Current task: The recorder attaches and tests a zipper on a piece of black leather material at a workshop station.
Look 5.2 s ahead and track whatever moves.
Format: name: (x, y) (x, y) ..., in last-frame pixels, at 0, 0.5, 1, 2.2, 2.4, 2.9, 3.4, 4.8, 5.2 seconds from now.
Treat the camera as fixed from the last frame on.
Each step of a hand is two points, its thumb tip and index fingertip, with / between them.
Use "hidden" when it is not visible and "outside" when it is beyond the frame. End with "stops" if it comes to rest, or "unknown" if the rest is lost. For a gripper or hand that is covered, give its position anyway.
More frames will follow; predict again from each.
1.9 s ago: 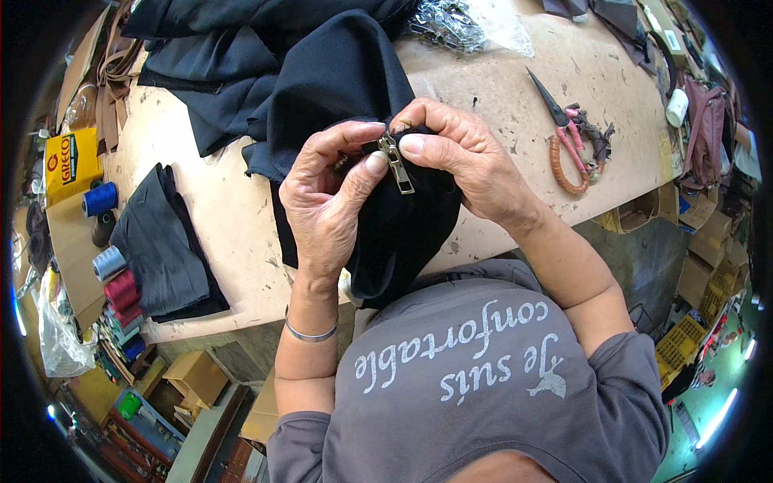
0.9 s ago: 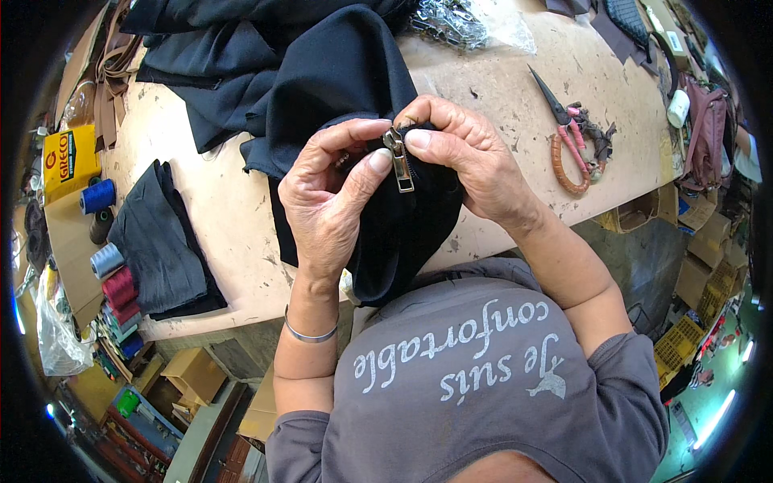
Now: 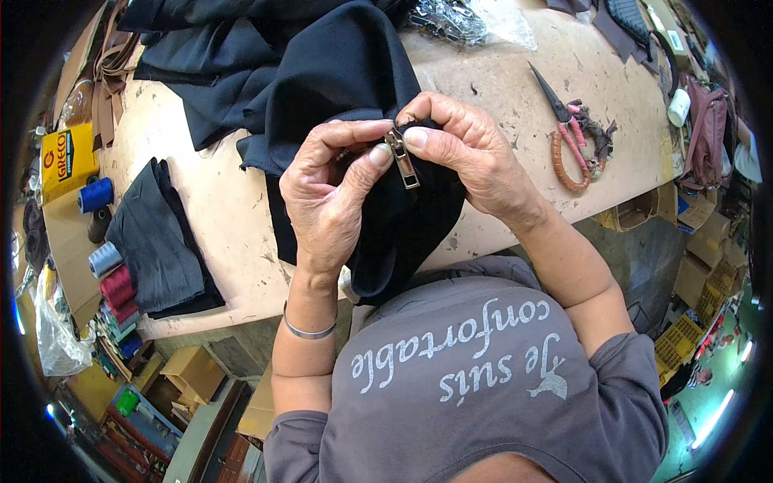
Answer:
black bag panel with lining and white octagonal patch: (368, 169) (371, 168) (349, 149) (354, 145) (357, 145) (359, 172) (377, 185) (343, 219) (407, 154)
metal zipper slider with pull tab: (401, 155) (388, 168) (396, 176) (393, 173) (392, 176) (365, 137) (370, 107) hidden hidden
left hand: (389, 154)/(381, 129) (380, 156)/(376, 140) (378, 180)/(369, 144) (385, 156)/(374, 150) (388, 161)/(376, 148) (346, 109)/(346, 112) (353, 63)/(340, 61) (659, 347)/(667, 312) (623, 305)/(632, 278)
right hand: (409, 136)/(397, 142) (398, 134)/(388, 142) (407, 179)/(391, 165) (396, 175)/(393, 178) (394, 173)/(390, 174) (397, 121)/(381, 94) (434, 167)/(419, 134) (515, 294)/(470, 257) (577, 270)/(555, 238)

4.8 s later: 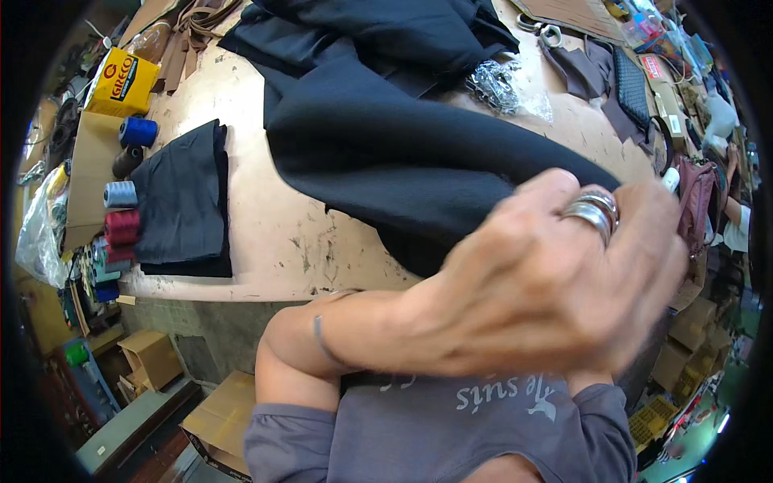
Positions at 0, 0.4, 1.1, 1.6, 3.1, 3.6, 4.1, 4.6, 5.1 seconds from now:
black bag panel with lining and white octagonal patch: (429, 175) (455, 169) (431, 200) (431, 208) (451, 174) (403, 159) (423, 195) (435, 244) (418, 189)
left hand: (626, 261)/(623, 233) (602, 293)/(607, 270) (388, 149)/(364, 124) (333, 158)/(319, 108) (489, 277)/(498, 269) (415, 209)/(447, 195) (415, 177)/(410, 159) (410, 259)/(403, 168) (342, 120)/(348, 94)
right hand: (525, 253)/(494, 231) (565, 269)/(549, 248) (418, 175)/(415, 159) (444, 183)/(436, 168) (467, 182)/(455, 162) (440, 189)/(428, 172) (545, 185)/(522, 151) (531, 237)/(522, 192) (434, 98)/(436, 123)

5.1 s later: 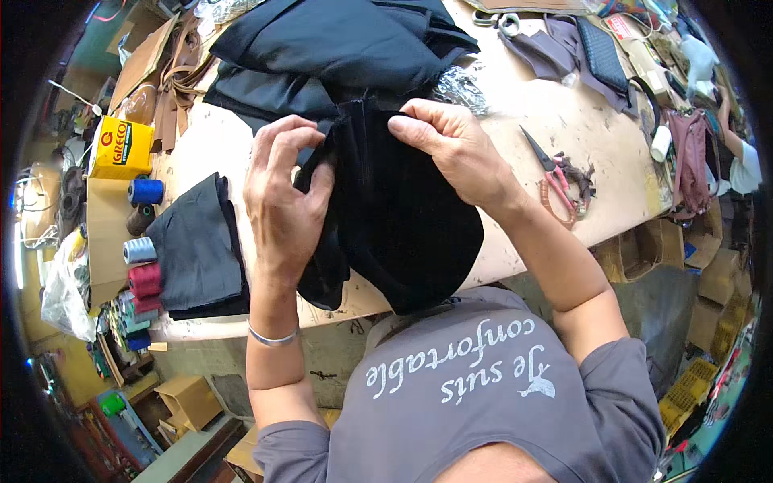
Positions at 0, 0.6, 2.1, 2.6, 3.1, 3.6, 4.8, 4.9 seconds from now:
black bag panel with lining and white octagonal patch: (393, 211) (377, 218) (382, 241) (391, 245) (383, 245) (382, 247) stops
metal zipper slider with pull tab: hidden hidden hidden hidden (381, 175) (362, 173) (342, 204) (347, 207)
left hand: (316, 164)/(314, 142) (330, 164)/(308, 140) (349, 183)/(348, 173) (373, 209)/(369, 196) (362, 191)/(360, 177) (365, 188)/(362, 179) (336, 207)/(321, 182) (337, 207)/(322, 182)
right hand: (390, 126)/(398, 147) (370, 136)/(375, 150) (370, 171)/(370, 165) (416, 138)/(388, 130) (386, 181)/(374, 166) (365, 176)/(366, 166) (366, 201)/(357, 198) (366, 203)/(357, 200)

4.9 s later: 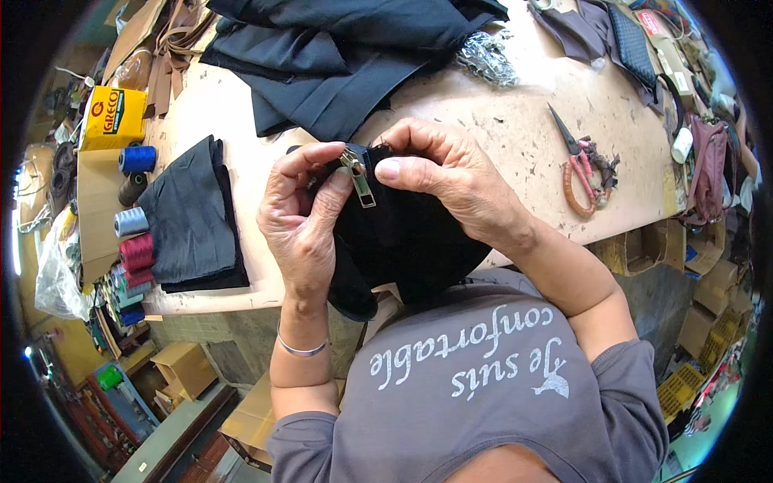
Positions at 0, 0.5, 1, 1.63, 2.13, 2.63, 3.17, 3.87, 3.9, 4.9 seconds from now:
metal zipper slider with pull tab: (359, 176) (361, 184) (375, 185) (375, 186) (377, 185) (379, 186) (379, 185) (374, 201) (377, 203) (384, 219)
left hand: (346, 176)/(330, 145) (352, 183)/(345, 149) (364, 182)/(351, 148) (367, 187)/(357, 149) (366, 186)/(358, 149) (368, 187)/(361, 151) (368, 184)/(365, 153) (371, 209)/(350, 173) (372, 211)/(347, 174) (383, 208)/(368, 196)
right hand: (382, 173)/(370, 169) (381, 181)/(377, 183) (385, 172)/(375, 176) (385, 174)/(374, 178) (383, 170)/(374, 177) (386, 171)/(376, 178) (384, 171)/(375, 177) (396, 209)/(379, 186) (399, 210)/(382, 186) (396, 220)/(399, 205)

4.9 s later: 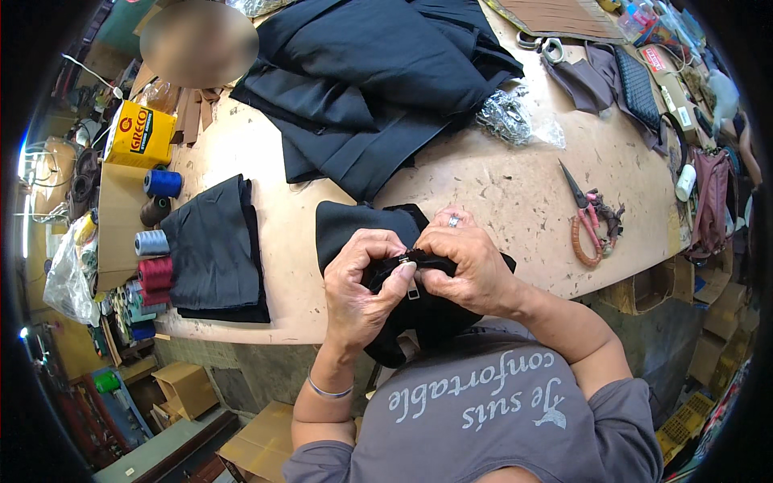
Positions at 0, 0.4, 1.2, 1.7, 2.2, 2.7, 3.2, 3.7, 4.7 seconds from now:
black bag panel with lining and white octagonal patch: (405, 284) (406, 283) (408, 269) (354, 241) (460, 195) (459, 185) (439, 180) (410, 199) (392, 204)
left hand: (409, 265)/(397, 254) (409, 261)/(395, 251) (362, 159)/(369, 162) (525, 189)/(522, 178) (382, 218)/(379, 184) (415, 198)/(402, 187) (348, 204)/(347, 188) (340, 256)/(335, 238) (313, 280)/(283, 255)
right hand: (420, 277)/(423, 263) (418, 268)/(422, 257) (402, 224)/(391, 220) (422, 257)/(404, 237) (538, 206)/(530, 211) (543, 200)/(507, 191) (546, 176)/(529, 175) (501, 259)/(493, 253) (536, 245)/(520, 229)

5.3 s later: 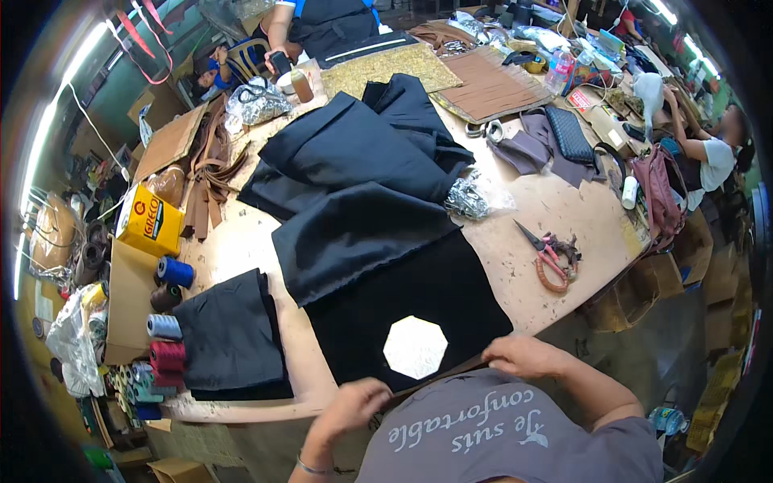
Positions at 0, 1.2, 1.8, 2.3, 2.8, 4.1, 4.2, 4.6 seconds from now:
right hand: (491, 366)/(485, 359) (507, 388)/(497, 387) (534, 379)/(526, 375) (560, 369)/(558, 365) (584, 370)/(583, 367) (526, 388)/(523, 383) (534, 383)/(530, 379) (558, 368)/(552, 366)

